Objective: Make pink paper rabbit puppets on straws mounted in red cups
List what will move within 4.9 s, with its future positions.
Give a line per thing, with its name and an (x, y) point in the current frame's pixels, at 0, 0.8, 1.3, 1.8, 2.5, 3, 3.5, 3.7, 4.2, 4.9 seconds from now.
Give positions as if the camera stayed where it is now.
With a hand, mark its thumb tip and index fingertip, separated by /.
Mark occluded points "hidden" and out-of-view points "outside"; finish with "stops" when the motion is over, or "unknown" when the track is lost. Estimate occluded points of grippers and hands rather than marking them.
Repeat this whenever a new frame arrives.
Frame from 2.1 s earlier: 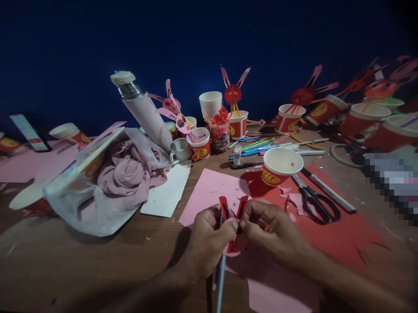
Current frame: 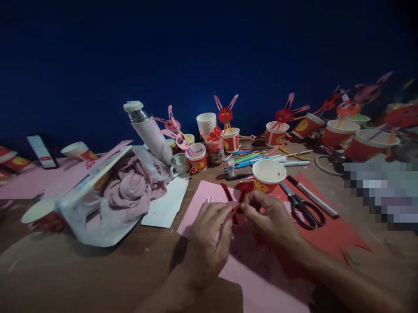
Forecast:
pink paper rabbit face with red ears: (235, 209) (237, 208) (235, 207) (231, 213) (225, 217) (233, 215) (236, 221) (237, 222) (236, 224) (213, 206)
left hand: (229, 221)/(240, 205) (233, 226)/(241, 203) (232, 225)/(241, 203) (229, 214)/(230, 207) (225, 203)/(221, 205) (228, 204)/(227, 205) (230, 210)/(233, 212) (228, 212)/(231, 209) (233, 211)/(230, 213) (212, 196)/(206, 198)
right hand: (243, 204)/(248, 214) (243, 204)/(245, 211) (241, 208)/(235, 209) (242, 216)/(229, 211) (253, 207)/(242, 205) (238, 205)/(239, 210) (239, 209)/(240, 212) (239, 210)/(240, 212) (239, 213)/(240, 214) (272, 184)/(267, 179)

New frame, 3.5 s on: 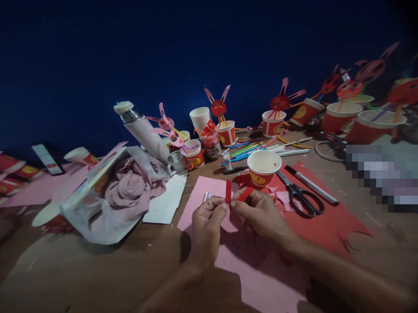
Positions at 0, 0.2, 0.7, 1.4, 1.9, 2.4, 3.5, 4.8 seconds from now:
pink paper rabbit face with red ears: (231, 214) (232, 214) (231, 217) (208, 201) (223, 205) (230, 209) (235, 213) (230, 229)
left hand: (225, 204)/(227, 205) (223, 206)/(225, 202) (228, 204)/(225, 206) (206, 191)/(200, 193) (215, 193)/(213, 196) (221, 198)/(222, 202) (226, 204)/(228, 202) (204, 212)/(210, 209)
right hand: (233, 202)/(234, 205) (233, 203)/(234, 205) (233, 206)/(234, 207) (261, 175)/(256, 170) (261, 211)/(257, 216) (238, 205)/(242, 215) (241, 206)/(251, 220) (241, 222)/(246, 232)

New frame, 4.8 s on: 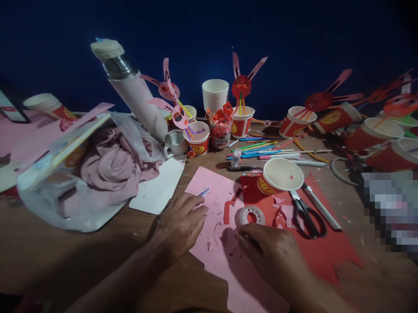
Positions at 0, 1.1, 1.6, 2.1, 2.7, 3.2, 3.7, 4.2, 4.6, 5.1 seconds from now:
pink paper rabbit face with red ears: (225, 233) (225, 233) (230, 224) (220, 224) (222, 229) stops
left hand: (202, 214)/(209, 211) (237, 196)/(238, 199) (237, 217)/(233, 218) (217, 215)/(214, 221) (212, 218)/(208, 218) (214, 221)/(214, 222) (214, 218)/(214, 219) stops
right hand: (242, 235)/(243, 243) (257, 248)/(256, 261) (265, 226)/(255, 222) (236, 225)/(232, 229) (243, 228)/(236, 226) (243, 249)/(236, 253) (235, 251)/(226, 253) (226, 264)/(225, 252) (227, 279)/(226, 254) (224, 274)/(224, 251)

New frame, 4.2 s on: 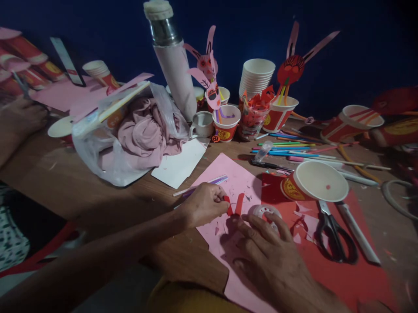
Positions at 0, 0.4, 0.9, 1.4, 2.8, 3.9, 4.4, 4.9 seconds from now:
left hand: (227, 206)/(227, 207) (227, 207)/(228, 207) (226, 207)/(228, 207) (227, 206)/(228, 208) (220, 231)/(234, 223) (221, 231)/(232, 225) stops
right hand: (232, 253)/(232, 241) (230, 267)/(233, 243) (228, 262)/(232, 240) (226, 256)/(229, 236) (240, 277)/(244, 268) (224, 250)/(228, 233) stops

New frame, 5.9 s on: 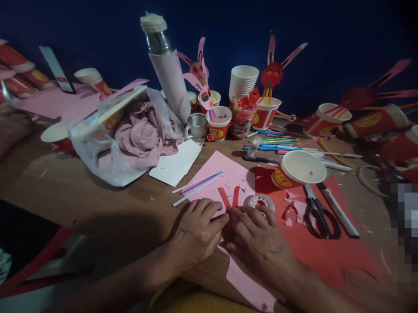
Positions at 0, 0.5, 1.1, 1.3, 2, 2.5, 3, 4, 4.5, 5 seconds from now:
roll of clear tape: (261, 206) (261, 206) (261, 206) (261, 206) (261, 206) (261, 206) (261, 206) (261, 206) (261, 206) (270, 205)
pink paper scraps: (297, 210) (297, 210) (297, 210) (297, 210) (297, 210) (297, 210) (306, 208) (344, 193) (344, 203) (344, 203)
left hand: (220, 226)/(229, 219) (221, 226)/(229, 218) (221, 226)/(228, 218) (221, 226)/(229, 219) (220, 225)/(229, 219) (218, 223)/(230, 219) (221, 224)/(234, 224) (220, 204)/(232, 204) (224, 178)/(234, 178) (237, 182)/(241, 183)
right hand: (226, 237)/(227, 223) (228, 237)/(227, 223) (228, 237)/(227, 222) (228, 237)/(228, 222) (229, 269)/(231, 264) (240, 268)/(242, 266) (318, 219)/(303, 219) (351, 199)/(338, 197) (317, 212)/(311, 212) (274, 214)/(273, 200)

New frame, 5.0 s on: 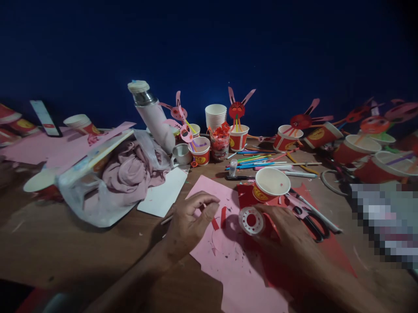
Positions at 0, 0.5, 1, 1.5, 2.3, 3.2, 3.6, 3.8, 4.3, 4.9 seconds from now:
roll of clear tape: (251, 221) (238, 223) (236, 222) (232, 223) (234, 231) (233, 230) (230, 228) (232, 230) (236, 236) (239, 239)
left hand: (216, 205)/(220, 204) (237, 217)/(244, 212) (236, 216)/(241, 214) (231, 219)/(238, 221) (237, 229)/(237, 229) (239, 227)/(236, 229) (232, 225)/(232, 223) (235, 230)/(233, 225) (237, 234)/(232, 231) (241, 238)/(236, 234)
right hand: (255, 229)/(252, 215) (244, 235)/(241, 208) (252, 236)/(243, 207) (246, 230)/(244, 218) (257, 236)/(253, 237) (256, 239)/(250, 233) (252, 245)/(252, 250) (249, 244)/(241, 228) (259, 253)/(247, 249) (263, 252)/(248, 249)

